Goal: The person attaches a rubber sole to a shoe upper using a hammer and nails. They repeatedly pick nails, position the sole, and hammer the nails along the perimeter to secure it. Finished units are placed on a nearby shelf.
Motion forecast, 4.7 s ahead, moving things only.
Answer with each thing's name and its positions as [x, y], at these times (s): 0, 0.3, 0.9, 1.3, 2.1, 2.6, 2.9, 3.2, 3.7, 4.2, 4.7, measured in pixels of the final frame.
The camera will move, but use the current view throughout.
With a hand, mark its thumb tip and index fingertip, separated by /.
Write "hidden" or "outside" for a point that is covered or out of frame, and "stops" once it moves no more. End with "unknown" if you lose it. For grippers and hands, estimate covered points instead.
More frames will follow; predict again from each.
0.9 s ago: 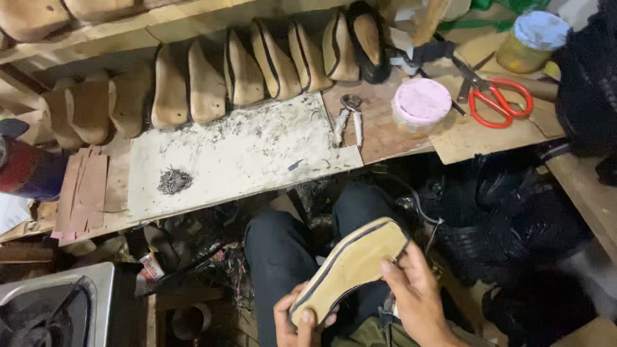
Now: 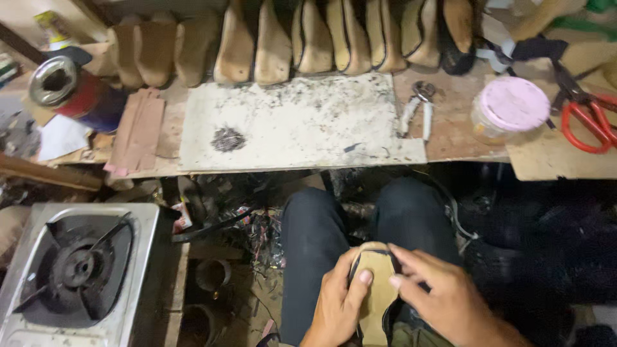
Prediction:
wooden shoe last with tan sole and black edging: [376, 294] [359, 266] [354, 252] [356, 250] [381, 283] [380, 286] [376, 287] stops
hammer tool with white-wrapped handle: hidden hidden hidden hidden [440, 332] [440, 332] [424, 324] [437, 314] [448, 307] [439, 300] [451, 185]
small metal nail: hidden hidden hidden hidden [399, 243] [379, 247] [366, 247] [370, 248] [368, 247] hidden hidden
left hand: [365, 271]/[368, 250] [344, 237]/[347, 224] [342, 233]/[347, 219] [345, 233]/[349, 219] [389, 241]/[386, 232] [388, 251]/[384, 247] [379, 253]/[377, 253] [382, 254]/[378, 255] [378, 252]/[377, 252] [388, 266]/[377, 245] [384, 272]/[375, 244]
right hand: [395, 280]/[393, 244] [340, 195]/[337, 182] [242, 126]/[244, 121] [240, 115]/[249, 120] [404, 245]/[402, 251] [386, 249]/[387, 250] [417, 325]/[416, 297] [436, 341]/[438, 294] [421, 308]/[427, 271] [413, 301]/[414, 265] [444, 205]/[448, 175]

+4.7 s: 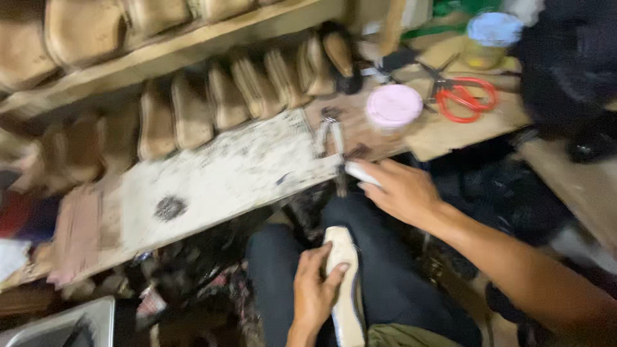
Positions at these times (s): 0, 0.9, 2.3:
wooden shoe last with tan sole and black edging: [344, 286] [323, 251] hidden
hammer tool with white-wrapped handle: [359, 172] [363, 155] [363, 155]
left hand: [344, 268]/[329, 246] [329, 245]/[292, 224] unknown
right hand: [368, 190]/[362, 165] [362, 293]/[358, 267] [385, 128]/[380, 86]

